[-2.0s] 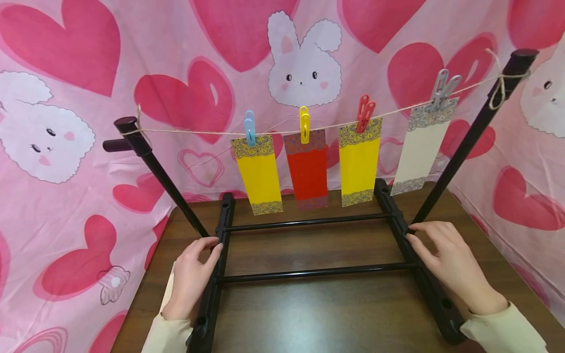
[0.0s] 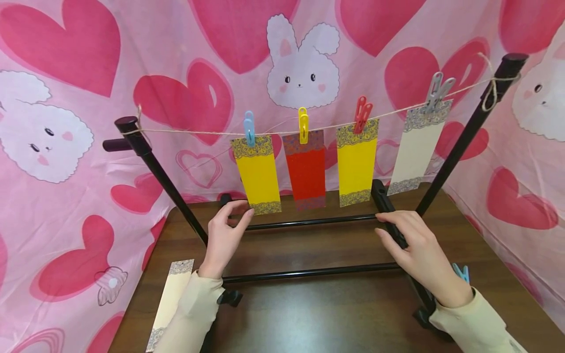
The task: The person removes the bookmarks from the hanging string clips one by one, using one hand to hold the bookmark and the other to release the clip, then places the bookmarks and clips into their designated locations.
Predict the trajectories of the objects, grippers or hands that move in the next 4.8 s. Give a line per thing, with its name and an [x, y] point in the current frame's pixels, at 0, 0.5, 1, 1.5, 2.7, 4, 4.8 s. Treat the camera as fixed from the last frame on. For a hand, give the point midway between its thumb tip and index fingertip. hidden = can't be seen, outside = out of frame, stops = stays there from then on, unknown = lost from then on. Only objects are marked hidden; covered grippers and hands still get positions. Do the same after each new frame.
left hand: [250, 207] [256, 203] [259, 200] stops
right hand: [378, 227] [366, 222] [349, 213] [333, 198] [285, 156] [251, 122] [247, 119]

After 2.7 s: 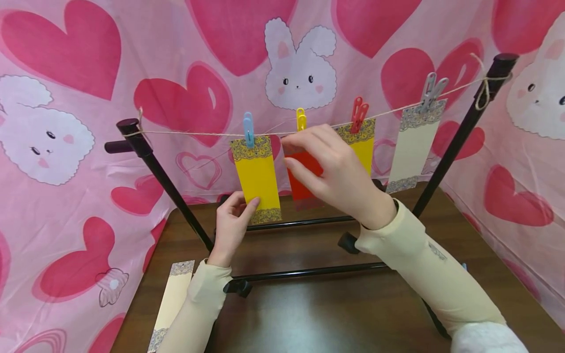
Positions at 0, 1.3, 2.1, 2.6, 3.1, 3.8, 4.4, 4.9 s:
right hand: [283, 156] [250, 123] [246, 121] [242, 123] [239, 127] [240, 118] [241, 111] [241, 109]

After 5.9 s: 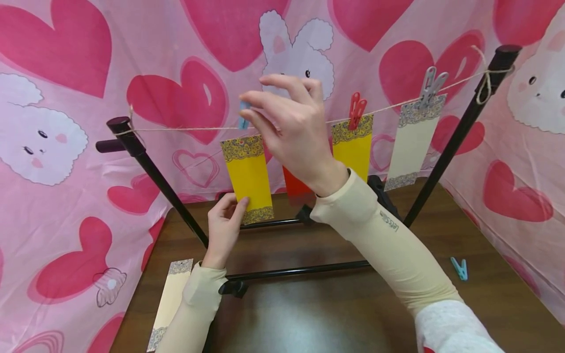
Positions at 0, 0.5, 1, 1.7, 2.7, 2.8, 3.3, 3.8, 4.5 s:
yellow bookmark with patterned ends: [248, 181] [247, 183] [246, 184] [247, 186] [248, 191] [248, 191] [250, 197] [250, 202] [249, 207]
light blue clothespin: [245, 116] [253, 121] [265, 128] [280, 141] [307, 150] [310, 151] [321, 157] [330, 162] [345, 170]
left hand: [246, 199] [245, 200] [243, 201] [244, 204] [245, 209] [245, 210] [246, 214] [246, 219] [245, 223]
right hand: [239, 102] [250, 109] [264, 118] [283, 133] [311, 144] [315, 146] [326, 151] [337, 159] [352, 166]

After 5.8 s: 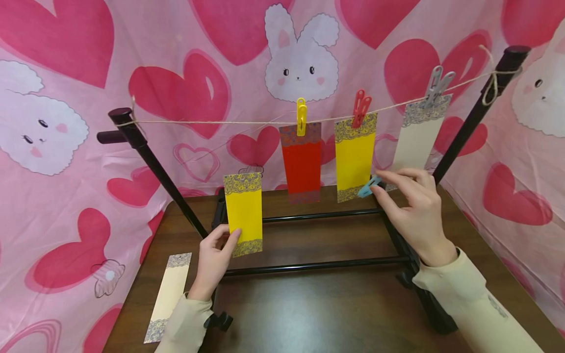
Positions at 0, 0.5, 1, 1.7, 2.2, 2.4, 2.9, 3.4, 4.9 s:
yellow bookmark with patterned ends: [244, 216] [239, 221] [234, 225] [227, 231] [221, 235] [219, 237] [212, 241] [204, 246] [179, 261]
light blue clothespin: [368, 187] [375, 193] [383, 199] [395, 209] [403, 214] [406, 216] [410, 219] [415, 223] [435, 233]
left hand: [238, 232] [233, 236] [229, 240] [222, 246] [217, 251] [214, 253] [207, 258] [200, 262] [174, 277]
right hand: [377, 182] [383, 189] [393, 196] [405, 204] [415, 210] [418, 212] [423, 216] [429, 219] [449, 229]

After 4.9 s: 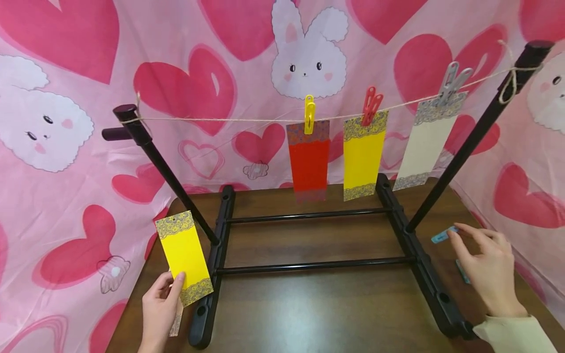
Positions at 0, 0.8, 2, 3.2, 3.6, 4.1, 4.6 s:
yellow bookmark with patterned ends: [184, 259] [168, 264] [169, 272] [177, 286] stops
light blue clothespin: [444, 234] [453, 239] [461, 245] [464, 249] stops
left hand: [179, 275] [163, 282] [159, 288] [165, 295] [162, 298] [158, 300] [163, 299]
right hand: [459, 231] [469, 236] [478, 241] [482, 245] stops

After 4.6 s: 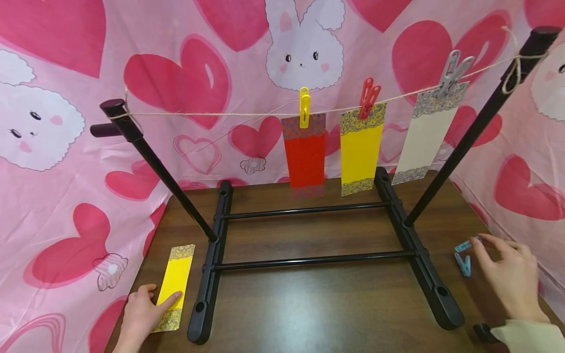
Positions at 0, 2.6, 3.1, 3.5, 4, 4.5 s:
light blue clothespin: [466, 245] [483, 275] [482, 277] [482, 277] [482, 277] hidden
left hand: [162, 295] [163, 294] [164, 284] [170, 277] [177, 270] [186, 259]
right hand: [485, 241] [498, 273] [494, 258] [481, 245] [463, 233] [448, 225]

